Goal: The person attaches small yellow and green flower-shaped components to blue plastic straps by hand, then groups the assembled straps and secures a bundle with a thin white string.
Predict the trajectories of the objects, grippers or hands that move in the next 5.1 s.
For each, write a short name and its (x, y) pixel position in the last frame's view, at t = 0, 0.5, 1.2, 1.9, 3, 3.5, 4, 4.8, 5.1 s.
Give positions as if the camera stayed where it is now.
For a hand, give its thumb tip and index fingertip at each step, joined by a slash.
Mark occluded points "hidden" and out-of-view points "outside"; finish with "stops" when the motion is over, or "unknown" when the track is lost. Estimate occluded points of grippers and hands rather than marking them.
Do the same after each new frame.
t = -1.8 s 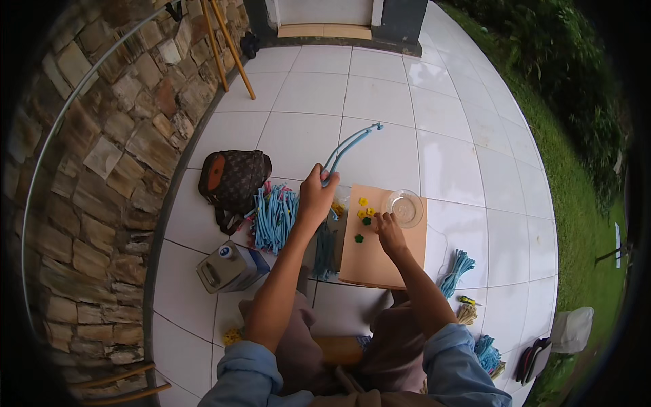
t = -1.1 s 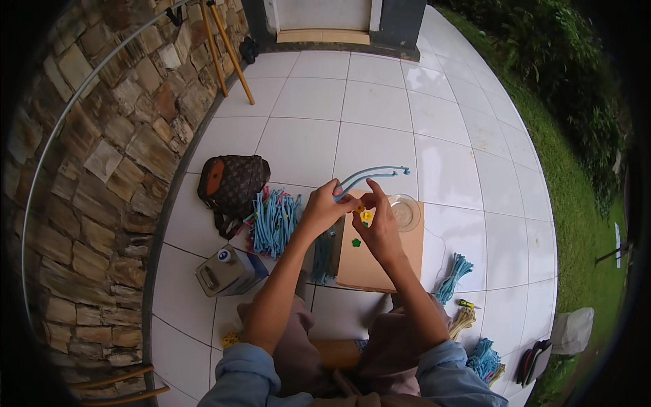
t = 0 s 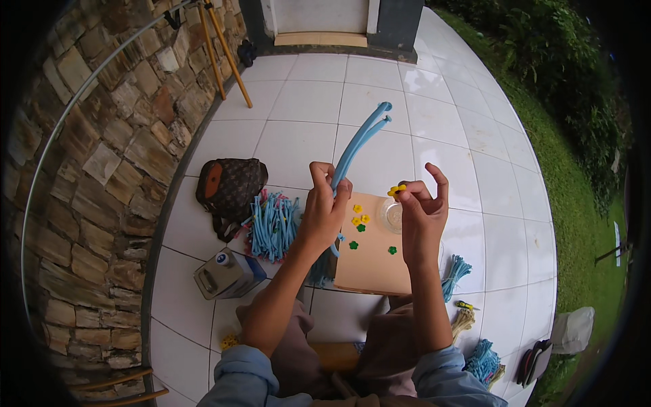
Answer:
blue plastic straps: (343, 168) (357, 185) (347, 198) (348, 202) (359, 206) (365, 205) (358, 211) (282, 192) (265, 198)
yellow plastic flower: (397, 189) (403, 189) (384, 187) (379, 183) (385, 190) (384, 191) (377, 199) (303, 191) (267, 212)
left hand: (343, 179)/(337, 177) (362, 191)/(352, 192) (365, 191)/(338, 201) (366, 194)/(342, 206) (380, 202)/(358, 206) (378, 192)/(378, 192) (365, 182)/(363, 195) (271, 192)/(254, 173) (249, 183)/(240, 173)
right hand: (399, 193)/(423, 166) (410, 190)/(408, 162) (393, 188)/(411, 173) (388, 183)/(414, 181) (395, 180)/(425, 177) (390, 187)/(420, 189) (387, 190)/(414, 190) (330, 185)/(340, 181) (286, 216)/(296, 188)

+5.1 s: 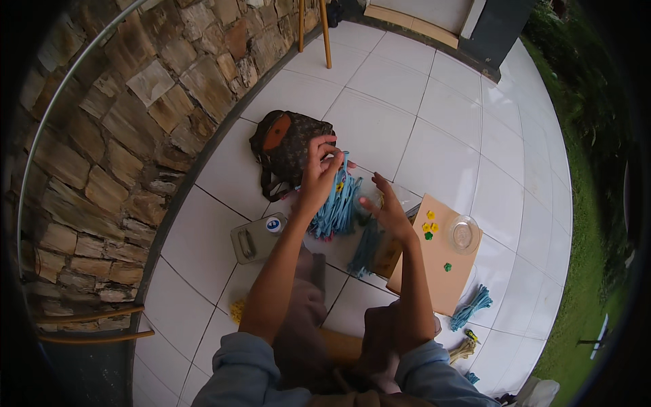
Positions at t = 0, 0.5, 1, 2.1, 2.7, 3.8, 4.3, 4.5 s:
blue plastic straps: (344, 173) (331, 200) (328, 202) hidden hidden hidden hidden hidden
blue plastic straps: hidden hidden hidden (431, 201) (445, 218) (451, 235) (443, 230) (441, 232)
left hand: (343, 155)/(333, 138) (325, 199)/(325, 191) (352, 244)/(354, 238) (422, 200)/(418, 206) (432, 231)/(426, 225) (446, 234)/(441, 227) (446, 227)/(436, 217) (445, 237)/(436, 223)
right hand: (363, 200)/(381, 172) (321, 212)/(333, 195) (364, 250)/(372, 246) (443, 225)/(442, 215) (450, 235)/(456, 234) (485, 244)/(485, 228) (496, 241)/(497, 233) (498, 244)/(500, 236)

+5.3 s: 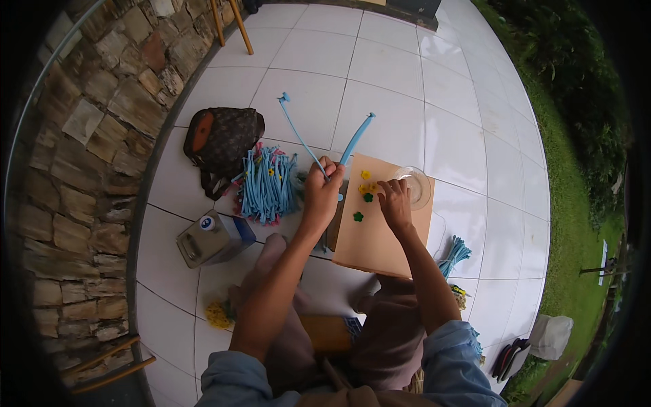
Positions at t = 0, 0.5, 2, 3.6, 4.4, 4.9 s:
blue plastic straps: (334, 171) (342, 166) (361, 187) (358, 201) (371, 201) (291, 212)
yellow plastic flower: (371, 187) (375, 189) (406, 190) (384, 187) (392, 180) (324, 217)
left hand: (343, 165)/(329, 176) (356, 167)/(351, 175) (369, 192)/(365, 187) (375, 195)/(349, 200) (357, 203)/(346, 182) (278, 159)/(299, 154)
right hand: (380, 194)/(380, 184) (375, 188)/(377, 186) (406, 196)/(411, 191) (408, 181)/(395, 183) (405, 171)/(393, 180) (335, 206)/(322, 211)

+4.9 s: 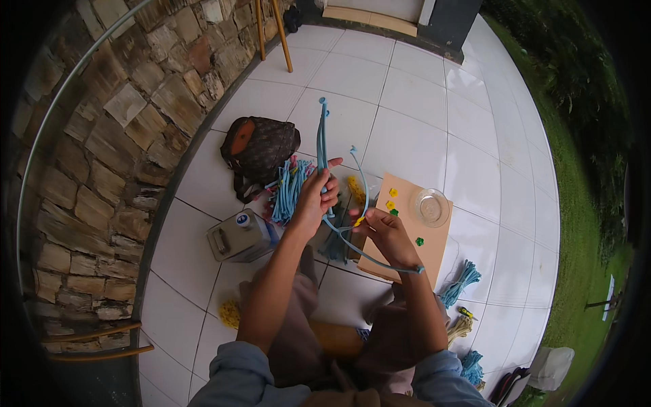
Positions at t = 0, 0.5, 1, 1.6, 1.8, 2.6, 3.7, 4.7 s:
blue plastic straps: (331, 214) (331, 185) (353, 206) (332, 208) (329, 198) (352, 191) (374, 185) (395, 200)
green plastic flower: (384, 228) (384, 228) (384, 228) (384, 228) (384, 228) (382, 221) (401, 198) (402, 198)
left hand: (326, 167)/(342, 165) (337, 188)/(335, 178) (356, 208)/(345, 204) (323, 165)/(337, 175) (328, 170)/(336, 187) (369, 196)/(357, 199) (374, 190)/(371, 201) (390, 206)/(387, 215)
right hand: (370, 212)/(357, 216) (373, 207)/(369, 198) (417, 194)/(411, 195) (378, 227)/(380, 227) (369, 240)/(370, 240) (383, 225)/(386, 219) (405, 204)/(408, 200) (411, 201)/(407, 203)

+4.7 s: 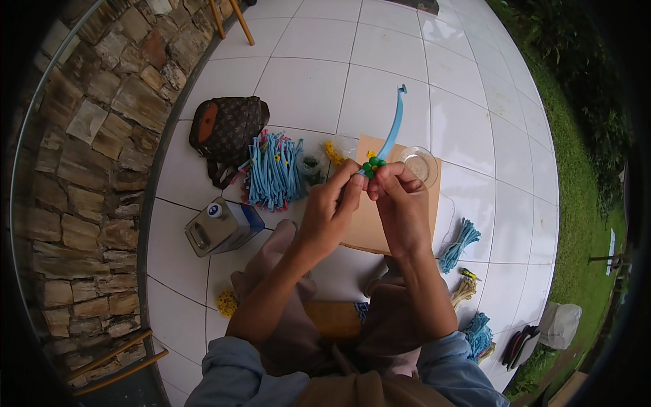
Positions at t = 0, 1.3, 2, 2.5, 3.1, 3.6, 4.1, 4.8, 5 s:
blue plastic straps: (364, 171) (364, 169) (364, 165) (372, 168) (249, 163) (268, 159) (267, 174) hidden hidden
blue plastic straps: hidden hidden hidden hidden hidden hidden (323, 211) (323, 181) (342, 165)
left hand: (360, 178)/(359, 188) (358, 175)/(359, 188) (361, 172)/(362, 183) (367, 183)/(365, 185) (255, 153)/(244, 143) (257, 156)/(247, 146) (317, 207)/(319, 201) (317, 186)/(319, 185) (329, 167)/(335, 166)
right hand: (383, 170)/(379, 173) (381, 168)/(384, 161) (380, 161)/(377, 168) (385, 152)/(374, 174) (271, 197)/(279, 150) (275, 174)/(283, 156) (327, 216)/(333, 210) (322, 196)/(328, 187) (350, 186)/(351, 175)

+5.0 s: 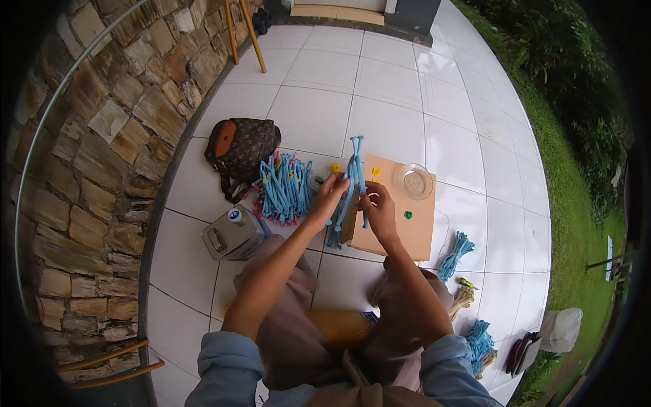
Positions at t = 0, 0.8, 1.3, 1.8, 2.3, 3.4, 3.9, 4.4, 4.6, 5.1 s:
blue plastic straps: (354, 178) (384, 207) (361, 193) (375, 182) (369, 184) (348, 170) (358, 175) (355, 178) (356, 178) (368, 194)
yellow plastic flower: (375, 185) (375, 185) (375, 185) (375, 185) (375, 185) (381, 183) (380, 188) (375, 190) (376, 190) (414, 176)
left hand: (344, 179)/(347, 180) (373, 205)/(394, 182) (359, 193)/(354, 185) (373, 179)/(368, 182) (378, 186)/(365, 178) (364, 174)/(347, 180) (375, 183)/(357, 186) (372, 185)/(354, 189) (371, 185)/(360, 190) (373, 196)/(369, 191)
right hand: (361, 196)/(362, 187) (394, 194)/(388, 195) (403, 202)/(405, 189) (436, 185)/(444, 185) (437, 182)/(444, 179) (380, 187)/(385, 176) (380, 195)/(385, 176) (383, 193)/(385, 186) (385, 192)/(387, 186) (415, 180)/(419, 180)

